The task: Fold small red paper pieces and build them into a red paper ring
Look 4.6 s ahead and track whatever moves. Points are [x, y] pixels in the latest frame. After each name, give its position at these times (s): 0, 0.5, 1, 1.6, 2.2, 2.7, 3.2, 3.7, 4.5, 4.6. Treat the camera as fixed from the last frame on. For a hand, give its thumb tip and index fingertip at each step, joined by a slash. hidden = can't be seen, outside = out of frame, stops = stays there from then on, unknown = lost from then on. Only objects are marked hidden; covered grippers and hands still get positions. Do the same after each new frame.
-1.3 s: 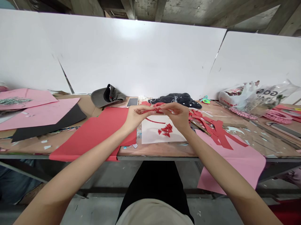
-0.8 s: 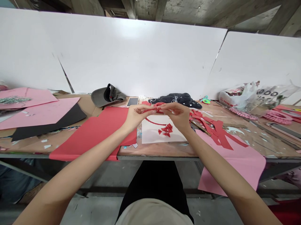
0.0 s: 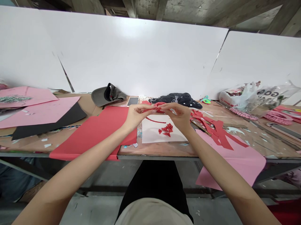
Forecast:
red paper ring, partly built: [152, 120] [152, 120] [150, 123] [147, 130] [148, 127] [148, 131] [148, 131] [148, 131] [149, 127] [149, 127]
small folded red paper piece: hidden hidden hidden hidden [166, 109] [160, 108] [156, 110] stops
left hand: [157, 111]/[156, 108] [157, 112]/[156, 109] [157, 112]/[157, 109] [152, 108]/[150, 106] [152, 107]/[150, 107] [154, 112]/[155, 111] [156, 113]/[155, 112] stops
right hand: [164, 109]/[162, 110] [163, 111]/[160, 111] [160, 110]/[160, 110] [162, 126]/[161, 124] [163, 111]/[166, 111] [162, 110]/[162, 108] [158, 113]/[160, 111] [158, 113]/[158, 112] stops

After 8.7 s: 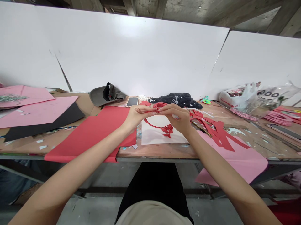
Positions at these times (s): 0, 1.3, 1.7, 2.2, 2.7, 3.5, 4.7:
small folded red paper piece: hidden hidden hidden hidden hidden [164, 111] [157, 112]
left hand: [158, 114]/[157, 109] [158, 114]/[158, 110] [156, 114]/[156, 111] [152, 111]/[151, 109] [153, 112]/[152, 111] [153, 112]/[153, 112] [157, 115]/[158, 113]
right hand: [165, 113]/[160, 116] [159, 113]/[160, 113] [157, 112]/[156, 111] [160, 133]/[163, 130] [165, 127]/[166, 128] [164, 113]/[164, 112] [160, 114]/[160, 112]

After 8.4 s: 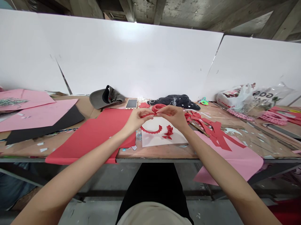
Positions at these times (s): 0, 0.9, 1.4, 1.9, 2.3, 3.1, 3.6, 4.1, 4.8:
left hand: [156, 116]/[156, 115] [155, 116]/[155, 114] [155, 116]/[155, 114] [155, 116]/[155, 114] [155, 117]/[155, 114] [156, 117]/[157, 114] [154, 115]/[154, 113] [152, 112]/[152, 110] [151, 114]/[151, 110]
right hand: [159, 115]/[158, 113] [158, 117]/[159, 115] [158, 117]/[159, 117] [158, 117]/[159, 118] [157, 117]/[159, 117] [157, 115]/[157, 116] [158, 119]/[157, 117] [158, 125]/[159, 124] [162, 116]/[162, 118]

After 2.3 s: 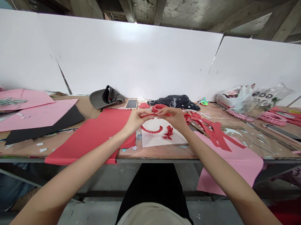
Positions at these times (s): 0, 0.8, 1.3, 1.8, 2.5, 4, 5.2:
right hand: [157, 117]/[159, 117] [157, 116]/[157, 116] [158, 119]/[157, 117] [158, 126]/[159, 125] [162, 116]/[163, 118] [165, 117]/[165, 117] [159, 115]/[158, 113]

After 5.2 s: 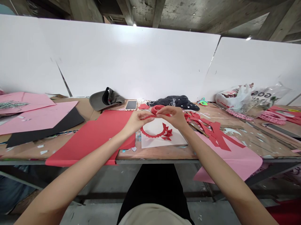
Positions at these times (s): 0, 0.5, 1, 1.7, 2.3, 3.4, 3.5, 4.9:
left hand: [156, 119]/[157, 116] [156, 119]/[157, 116] [156, 119]/[157, 117] [156, 119]/[157, 116] [157, 120]/[157, 116] [153, 116]/[154, 110] [153, 115]/[153, 108] [153, 120]/[155, 115]
right hand: [158, 116]/[157, 114] [159, 116]/[157, 115] [159, 116]/[157, 117] [159, 117]/[157, 117] [159, 117]/[157, 119] [159, 128]/[158, 123] [159, 127]/[158, 124] [158, 119]/[157, 116]

